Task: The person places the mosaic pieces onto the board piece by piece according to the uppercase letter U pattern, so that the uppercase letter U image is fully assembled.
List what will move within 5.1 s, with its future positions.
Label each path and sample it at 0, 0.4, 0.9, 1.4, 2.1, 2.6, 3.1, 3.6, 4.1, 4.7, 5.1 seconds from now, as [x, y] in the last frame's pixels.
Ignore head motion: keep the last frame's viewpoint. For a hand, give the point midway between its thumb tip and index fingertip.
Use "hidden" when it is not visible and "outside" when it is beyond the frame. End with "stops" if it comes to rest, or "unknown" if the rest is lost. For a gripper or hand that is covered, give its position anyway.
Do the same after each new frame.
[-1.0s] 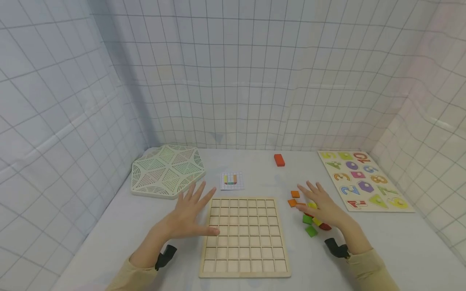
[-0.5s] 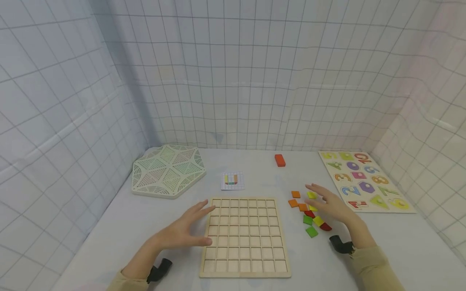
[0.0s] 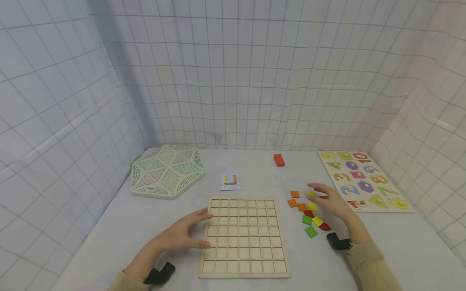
yellow square mosaic tile: [310, 194] [310, 194] [310, 194] [310, 194] [311, 196] [310, 196] [310, 196] [310, 196] [310, 195] [309, 191] [299, 187]
right hand: [300, 191] [300, 192] [301, 193] [302, 194] [303, 195] [303, 196] [303, 196] [303, 196] [303, 195] [302, 191] [291, 187]

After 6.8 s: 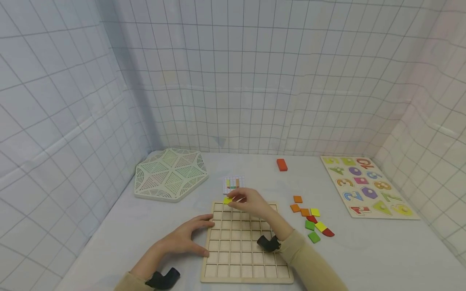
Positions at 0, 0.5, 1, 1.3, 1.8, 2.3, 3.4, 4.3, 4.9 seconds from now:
yellow square mosaic tile: [228, 200] [227, 206] [227, 210] [227, 211] stops
right hand: [221, 201] [219, 206] [219, 210] [220, 211] [219, 212] [219, 213] [220, 211] [261, 188] [297, 188]

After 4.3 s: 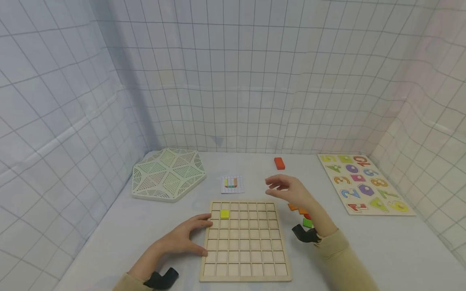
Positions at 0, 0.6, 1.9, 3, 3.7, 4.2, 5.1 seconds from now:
right hand: [259, 187] [294, 186] [301, 201] [302, 205] stops

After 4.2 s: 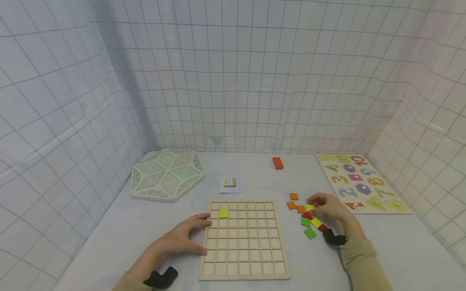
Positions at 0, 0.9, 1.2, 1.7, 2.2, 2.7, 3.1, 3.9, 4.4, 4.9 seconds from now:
yellow square mosaic tile: [309, 208] [309, 208] [309, 208] [309, 208] [306, 200] [288, 194] [262, 197] [226, 209] [223, 215] [222, 218]
right hand: [300, 207] [300, 207] [300, 207] [300, 208] [296, 198] [277, 193] [252, 196] [217, 210] [212, 216] [213, 219]

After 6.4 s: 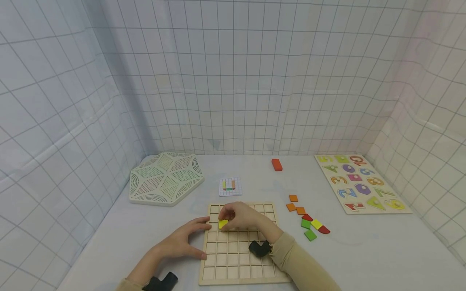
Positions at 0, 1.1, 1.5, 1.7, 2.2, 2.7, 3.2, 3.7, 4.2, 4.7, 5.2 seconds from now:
right hand: [213, 225] [214, 226] [214, 225] [216, 221] [251, 209] [280, 208] [288, 208] [295, 210] [299, 214] [305, 217] [307, 220]

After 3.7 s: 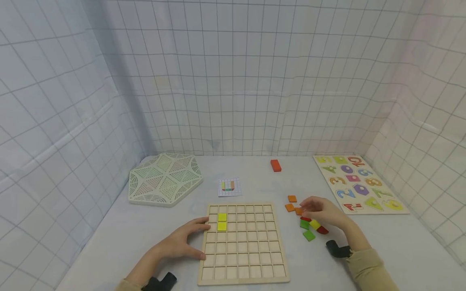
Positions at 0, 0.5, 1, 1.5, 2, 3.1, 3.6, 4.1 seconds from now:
yellow square mosaic tile: [315, 224] [315, 224] [315, 224] [315, 224] [314, 223] [313, 222] [311, 220] [305, 209]
right hand: [294, 211] [298, 215] [304, 217] [306, 220] [303, 222] [302, 221] [302, 220] [296, 208]

